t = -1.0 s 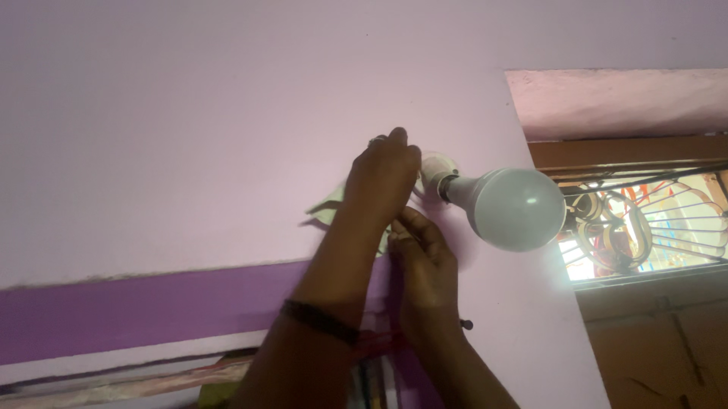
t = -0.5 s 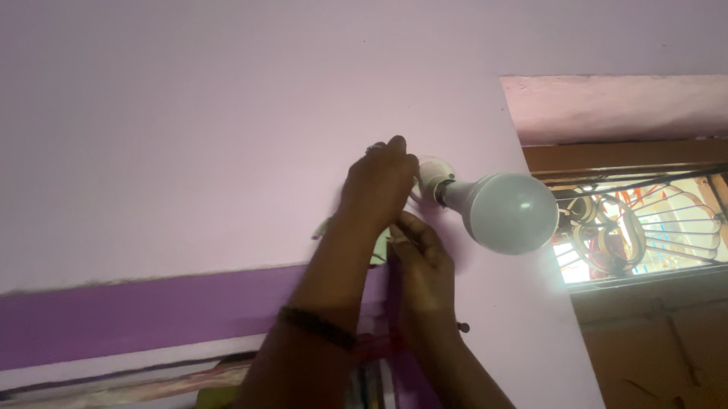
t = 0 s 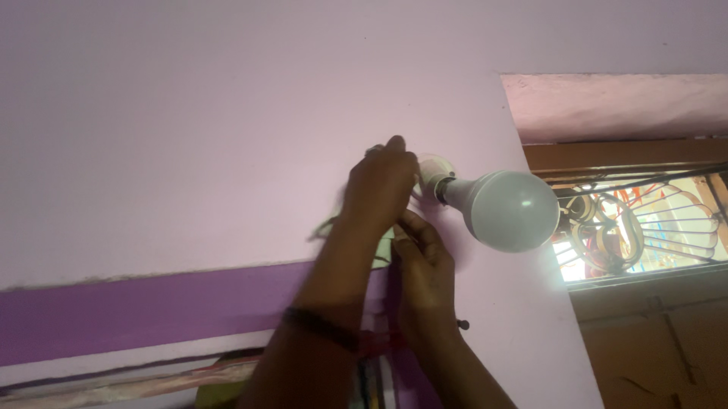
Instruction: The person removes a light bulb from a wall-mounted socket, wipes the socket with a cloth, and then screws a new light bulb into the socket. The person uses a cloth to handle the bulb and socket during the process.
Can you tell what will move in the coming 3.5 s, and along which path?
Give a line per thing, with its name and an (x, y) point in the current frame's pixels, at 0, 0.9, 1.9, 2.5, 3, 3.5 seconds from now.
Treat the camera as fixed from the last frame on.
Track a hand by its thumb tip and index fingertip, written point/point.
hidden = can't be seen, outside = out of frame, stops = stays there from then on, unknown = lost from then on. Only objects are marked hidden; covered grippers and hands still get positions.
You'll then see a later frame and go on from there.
pale green cloth: (382, 249) (379, 250) (383, 268) (385, 287) (388, 288) (377, 264)
left hand: (407, 175)/(406, 175) (399, 170)/(403, 166) (412, 180)/(409, 171) (418, 193)/(419, 183) (424, 200)/(423, 196) (392, 183)/(396, 176)
right hand: (399, 236)/(396, 215) (401, 236)/(400, 223) (407, 238)/(406, 221) (411, 222)/(414, 189) (407, 220)/(420, 187) (391, 256)/(382, 236)

